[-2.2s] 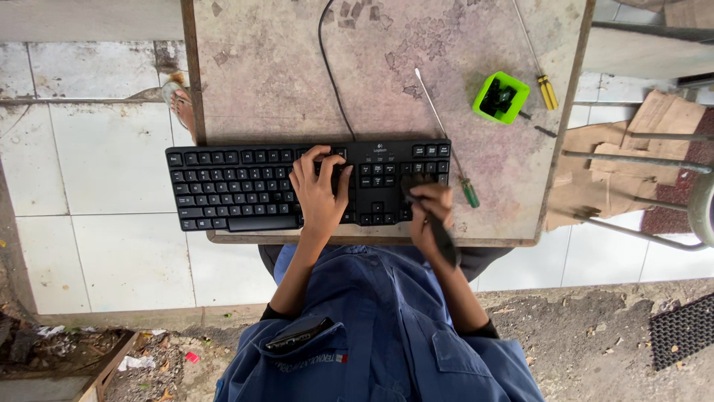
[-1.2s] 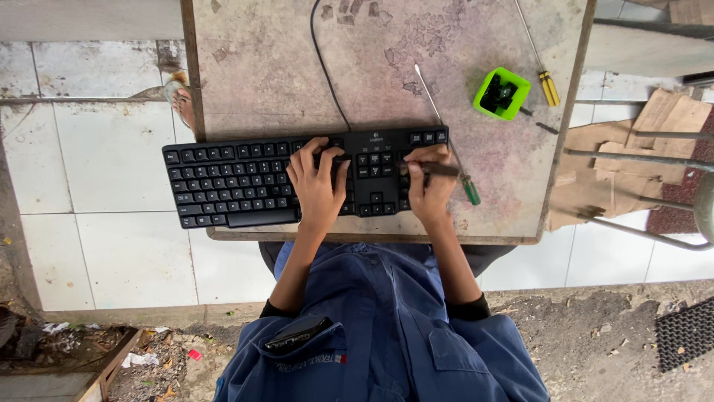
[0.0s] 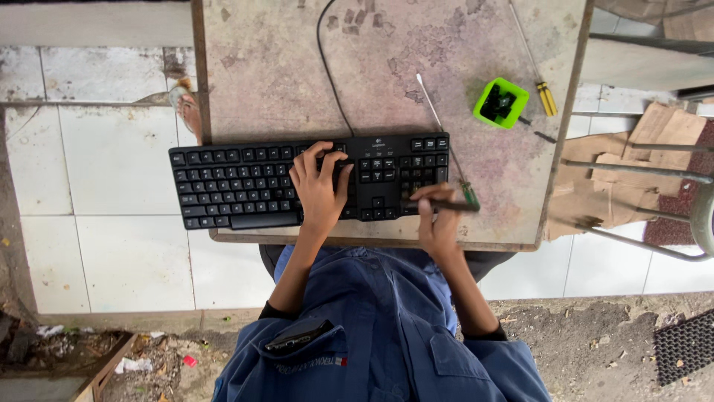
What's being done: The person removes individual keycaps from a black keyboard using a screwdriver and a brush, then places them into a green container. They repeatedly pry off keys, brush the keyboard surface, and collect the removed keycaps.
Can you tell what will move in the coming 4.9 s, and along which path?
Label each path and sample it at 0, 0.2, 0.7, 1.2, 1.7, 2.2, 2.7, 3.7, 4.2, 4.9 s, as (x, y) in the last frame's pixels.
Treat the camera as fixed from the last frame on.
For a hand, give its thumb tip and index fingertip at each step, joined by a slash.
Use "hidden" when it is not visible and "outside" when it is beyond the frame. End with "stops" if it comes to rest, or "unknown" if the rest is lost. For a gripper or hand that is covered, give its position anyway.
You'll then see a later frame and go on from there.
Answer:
dark-handled paintbrush: (437, 203) (450, 190) (404, 116) (386, 100) stops
black keycap: hidden hidden hidden hidden (508, 104) (502, 131) (423, 191) (421, 209) stops
left hand: (349, 163)/(344, 161) (349, 163)/(343, 161) (350, 161)/(346, 159) (387, 194)/(354, 140) (370, 229)/(374, 154) (356, 233)/(373, 165) (348, 233)/(378, 164) (351, 231)/(377, 162) (352, 231)/(376, 162) (393, 226)/(395, 174)
right hand: (427, 198)/(419, 201) (435, 183)/(435, 183) (404, 126)/(399, 107) (505, 98)/(505, 91) (502, 107)/(509, 95) (503, 133)/(516, 127) (423, 196)/(422, 181) (423, 212)/(420, 203) stops

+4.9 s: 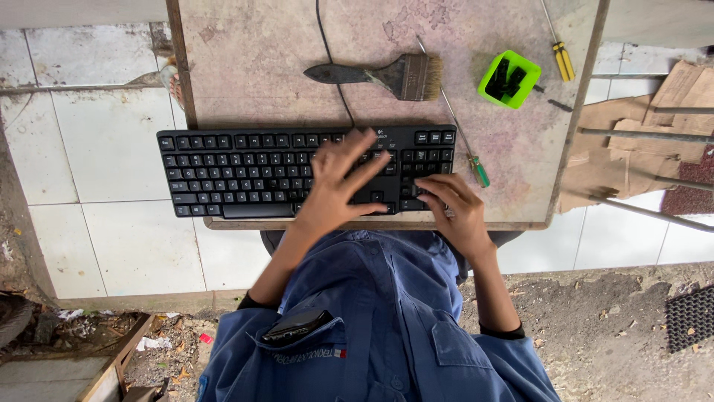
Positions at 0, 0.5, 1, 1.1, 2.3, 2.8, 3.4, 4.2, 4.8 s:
dark-handled paintbrush: (376, 76) (376, 76) (391, 71) (395, 62) (404, 75) stops
black keycap: (419, 191) (387, 165) (353, 153) (352, 152) (384, 183) (402, 189) (420, 191) stops
left hand: (390, 211)/(389, 156) (384, 177)/(381, 162) (346, 157)/(358, 139) (345, 158)/(356, 139) (388, 188)/(388, 170) (395, 190)/(396, 157) (369, 166)/(373, 151) (370, 167)/(374, 152) (380, 170)/(385, 156)
right hand: (421, 194)/(417, 182) (393, 168)/(393, 161) (420, 92)/(413, 71) (428, 90)/(428, 65) (418, 100)/(418, 80) (403, 194)/(405, 187) (419, 194)/(421, 193) stops

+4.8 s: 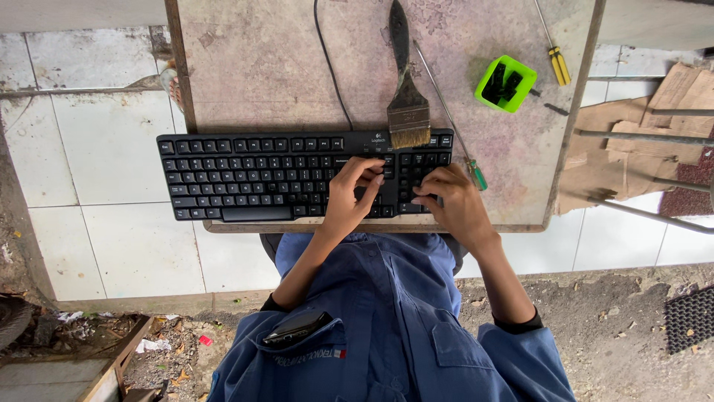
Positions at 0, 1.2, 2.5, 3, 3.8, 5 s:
dark-handled paintbrush: (404, 76) (404, 76) (404, 79) (465, 128) (449, 185) (398, 72)
black keycap: hidden (498, 71) (365, 175) (358, 166) (371, 168) (374, 176)
left hand: (379, 174)/(383, 161) (379, 174)/(382, 162) (363, 177)/(376, 162) (355, 170)/(360, 149) (366, 173)/(366, 160) (373, 181)/(373, 152)
right hand: (416, 195)/(418, 195) (496, 80)/(503, 67) (407, 123)/(411, 90) (427, 140)/(448, 125) (408, 178)/(422, 177) (387, 162)/(376, 146)

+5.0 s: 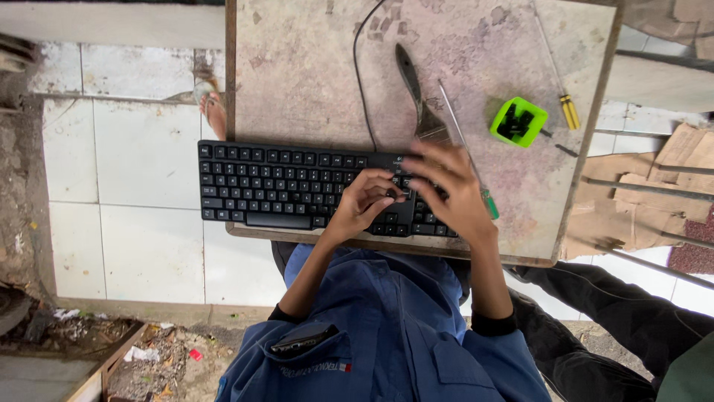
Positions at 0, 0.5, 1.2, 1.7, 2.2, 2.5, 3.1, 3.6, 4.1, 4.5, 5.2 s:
green-handled screwdriver: (467, 151) (467, 151) (467, 151) (467, 151) (467, 151) (467, 151) (467, 151) (467, 151) (467, 151) (467, 151) (501, 246)
black keycap: (393, 194) (412, 194) (435, 206) (435, 207) (431, 207) (430, 207) hidden hidden hidden hidden hidden
left hand: (392, 199)/(395, 172) (394, 200)/(391, 154) (393, 196)/(396, 166) (392, 196)/(397, 168) (392, 196)/(397, 169) (391, 194)/(396, 170) (389, 193)/(394, 170) (389, 193)/(396, 174) (390, 192)/(397, 173) (391, 194)/(398, 175) (435, 219)/(427, 184)
right hand: (409, 180)/(402, 164) (417, 204)/(416, 192) (434, 207)/(435, 206) (435, 209)/(436, 207) (433, 211)/(438, 208) (433, 211)/(437, 208) (508, 154)/(507, 144) (434, 219)/(436, 202) (434, 212)/(439, 201) (425, 213)/(440, 201) (512, 267)/(512, 262)

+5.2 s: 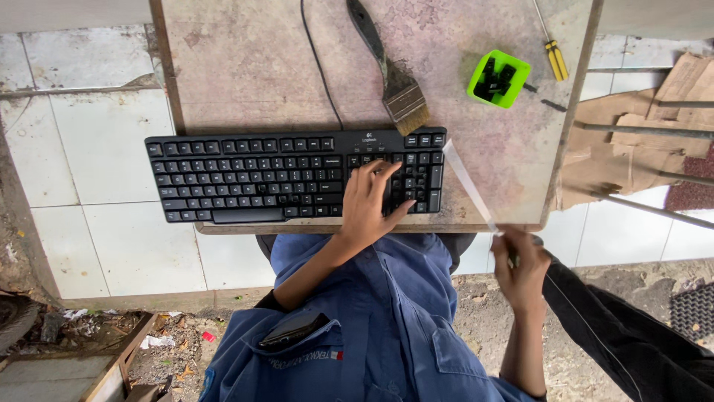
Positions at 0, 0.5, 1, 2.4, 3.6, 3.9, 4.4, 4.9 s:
green-handled screwdriver: (488, 217) (461, 250) (477, 245) (485, 223) (479, 236) (478, 241) (443, 262) (434, 264)
left hand: (413, 197)/(401, 162) (407, 207)/(399, 170) (406, 192)/(404, 173) (411, 189)/(416, 178) (413, 186)/(415, 180) (409, 183)/(418, 176) (401, 189)/(415, 180) (401, 188)/(414, 179)
right hand: (500, 237)/(499, 232) (484, 276)/(477, 257) (503, 276)/(497, 259) (502, 235)/(497, 233) (503, 253)/(495, 246) (505, 263)/(497, 255) (458, 297)/(455, 281) (441, 303)/(438, 285)

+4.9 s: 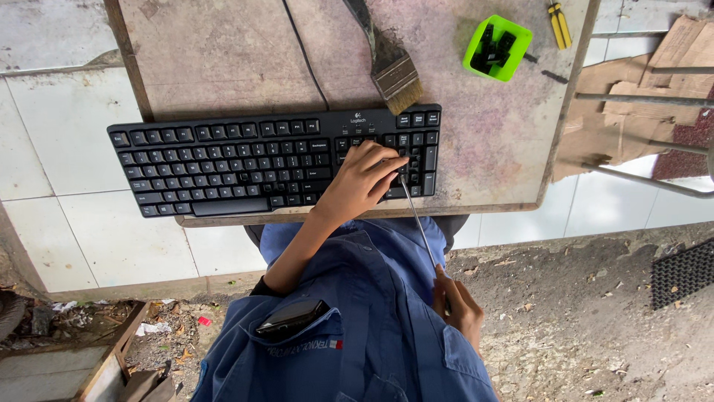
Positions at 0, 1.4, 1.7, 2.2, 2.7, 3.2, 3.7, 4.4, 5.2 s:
dark-handled paintbrush: (377, 44) (377, 44) (377, 44) (377, 44) (377, 44) (377, 44) (377, 44) (368, 29) (416, 157)
green-handled screwdriver: (428, 248) (480, 201) (464, 185) (402, 123) (526, 44) (522, 38) (431, 88) (431, 74) (431, 74)
black keycap: hidden hidden hidden hidden hidden (487, 69) (394, 143) (335, 131) (332, 132)
left hand: (393, 171)/(407, 161) (384, 173)/(392, 163) (385, 171)/(393, 163) (384, 167)/(388, 168) (387, 171)/(393, 162) (390, 175)/(392, 152) (382, 156)/(390, 138) (324, 140)/(338, 109) (332, 140)/(334, 115)
right hand: (437, 287)/(433, 270) (487, 227)/(487, 220) (470, 208)/(470, 202) (404, 165)/(424, 161) (499, 76)/(527, 77) (492, 65)/(518, 68) (406, 138)/(421, 135) (358, 65)/(382, 27) (378, 165)/(432, 145)

